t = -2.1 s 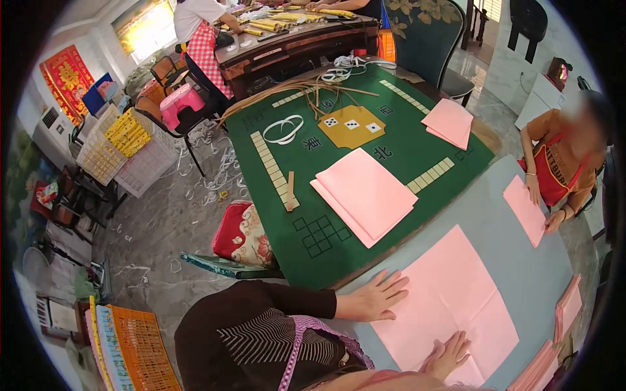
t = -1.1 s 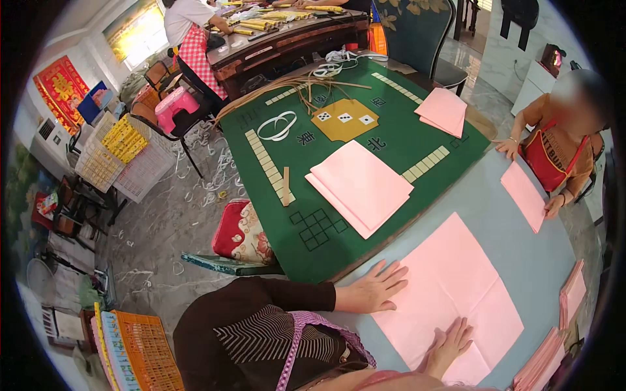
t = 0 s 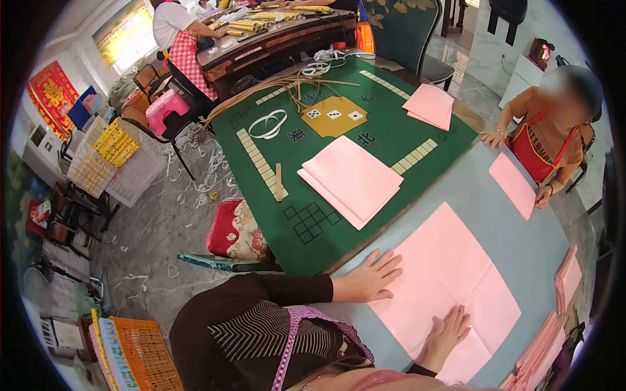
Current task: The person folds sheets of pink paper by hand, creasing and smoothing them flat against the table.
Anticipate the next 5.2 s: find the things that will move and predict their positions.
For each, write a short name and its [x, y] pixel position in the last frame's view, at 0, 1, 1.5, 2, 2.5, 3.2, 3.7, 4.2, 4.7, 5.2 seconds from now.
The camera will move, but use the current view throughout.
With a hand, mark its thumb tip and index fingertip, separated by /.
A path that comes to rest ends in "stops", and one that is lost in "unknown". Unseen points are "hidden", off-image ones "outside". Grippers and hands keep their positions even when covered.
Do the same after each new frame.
pink paper sheet: [446, 291] [446, 291] [446, 291] [446, 291] [446, 291] [446, 291] [446, 291] [446, 291] [446, 291] [440, 308]
right hand: [441, 319]/[457, 309] [442, 321]/[464, 311] [461, 331]/[478, 325] [461, 290]/[475, 275] [497, 314]/[509, 310] [420, 256]/[424, 236] [476, 271]/[487, 261] [466, 366]/[479, 364] outside outside

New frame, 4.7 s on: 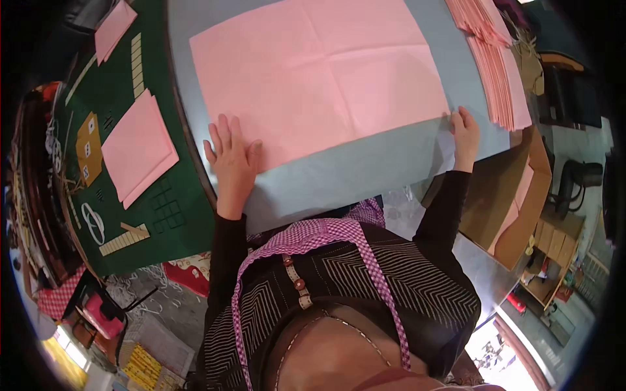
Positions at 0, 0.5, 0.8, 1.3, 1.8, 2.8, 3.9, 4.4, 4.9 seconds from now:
pink paper sheet: [321, 73] [318, 77] [316, 78] [311, 75] [306, 72] [239, 83] [239, 100] [246, 95] [255, 94]
left hand: [258, 143]/[235, 119] [260, 147]/[239, 121] [314, 163]/[304, 132] [324, 167]/[315, 135] unknown
right hand: [454, 112]/[459, 108] [444, 109]/[450, 110] [446, 110]/[448, 113] [453, 103]/[450, 99] [446, 90]/[443, 86] [260, 161]/[246, 148] [249, 179]/[237, 163] [273, 138]/[259, 125] [307, 55]/[297, 37]

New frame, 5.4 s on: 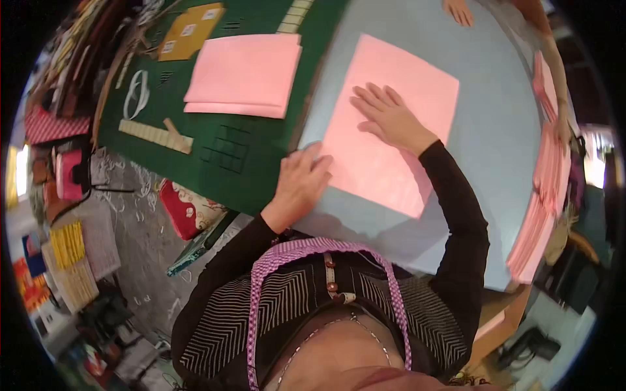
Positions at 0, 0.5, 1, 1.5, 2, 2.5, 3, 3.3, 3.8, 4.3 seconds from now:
right hand: [363, 129]/[354, 102] [407, 68]/[410, 48] [412, 125]/[412, 97] [423, 158]/[430, 129] [433, 180]/[446, 157] [427, 196]/[435, 175] [426, 196]/[435, 175] [432, 199]/[440, 179] [434, 204]/[433, 186] [413, 179]/[419, 151]

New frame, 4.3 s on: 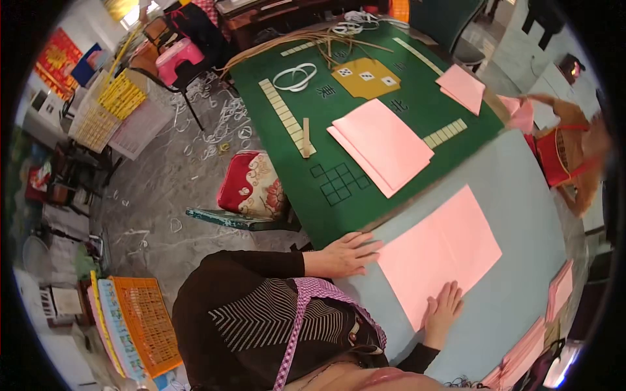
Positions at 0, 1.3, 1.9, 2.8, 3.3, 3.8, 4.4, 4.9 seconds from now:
pink paper sheet: [440, 256] [441, 257] [442, 257] [446, 260] [445, 262] [441, 268] [444, 277] [442, 268]
left hand: [362, 272]/[377, 255] [371, 273]/[383, 259] [372, 276]/[386, 259] [387, 265]/[397, 264] [385, 268]/[396, 268] [378, 251]/[390, 252] [396, 258]/[400, 261] [419, 230]/[422, 234]
right hand: [431, 300]/[448, 283] [443, 321]/[453, 313] [431, 322]/[433, 315] [438, 330]/[445, 320] [430, 322]/[440, 310] [432, 327]/[430, 318] [437, 331]/[448, 319] [448, 314]/[446, 311]

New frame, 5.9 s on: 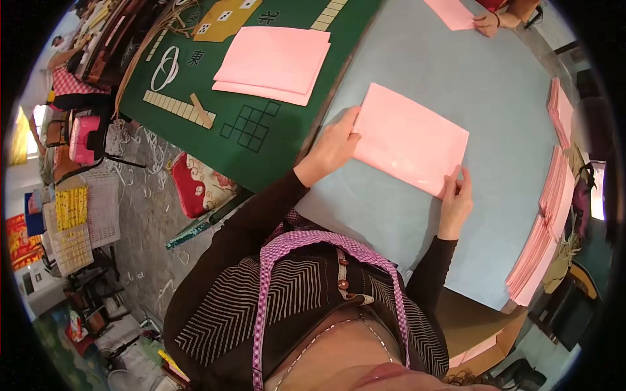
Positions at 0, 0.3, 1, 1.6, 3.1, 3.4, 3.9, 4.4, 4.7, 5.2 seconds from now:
left hand: [356, 134]/[358, 110] [357, 138]/[359, 112] [357, 138]/[358, 117] [356, 138]/[358, 119] [356, 138]/[356, 126] [357, 137]/[357, 126] [357, 137]/[359, 124] [158, 119]/[153, 117] [64, 205]/[53, 210] [67, 168]/[68, 165]
right hand: [451, 177]/[463, 168] [450, 175]/[457, 168] [450, 179]/[454, 174] [452, 179]/[454, 174] [451, 178]/[454, 173] [451, 178]/[453, 174] [452, 179]/[454, 173] [453, 163]/[457, 161] [453, 182]/[455, 177] [457, 177]/[461, 168]

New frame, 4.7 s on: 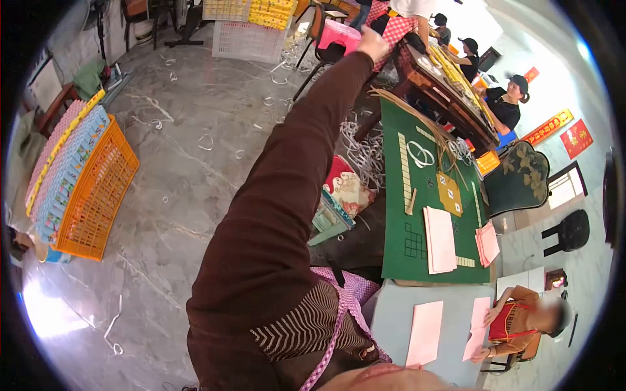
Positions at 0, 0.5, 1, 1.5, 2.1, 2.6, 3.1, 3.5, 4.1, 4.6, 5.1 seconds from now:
left hand: [377, 53]/[376, 36] [405, 75]/[402, 72] [455, 178]/[449, 179] [455, 295]/[460, 292] [529, 317]/[529, 322] [527, 328]/[528, 325] [522, 349]/[530, 347] [520, 346]/[532, 347] [504, 343]/[512, 342] [515, 259]/[523, 245] [433, 282]/[432, 277]
right hand: [418, 367]/[417, 367] [421, 367]/[422, 366] [429, 373]/[430, 372] [428, 374]/[428, 372] stops

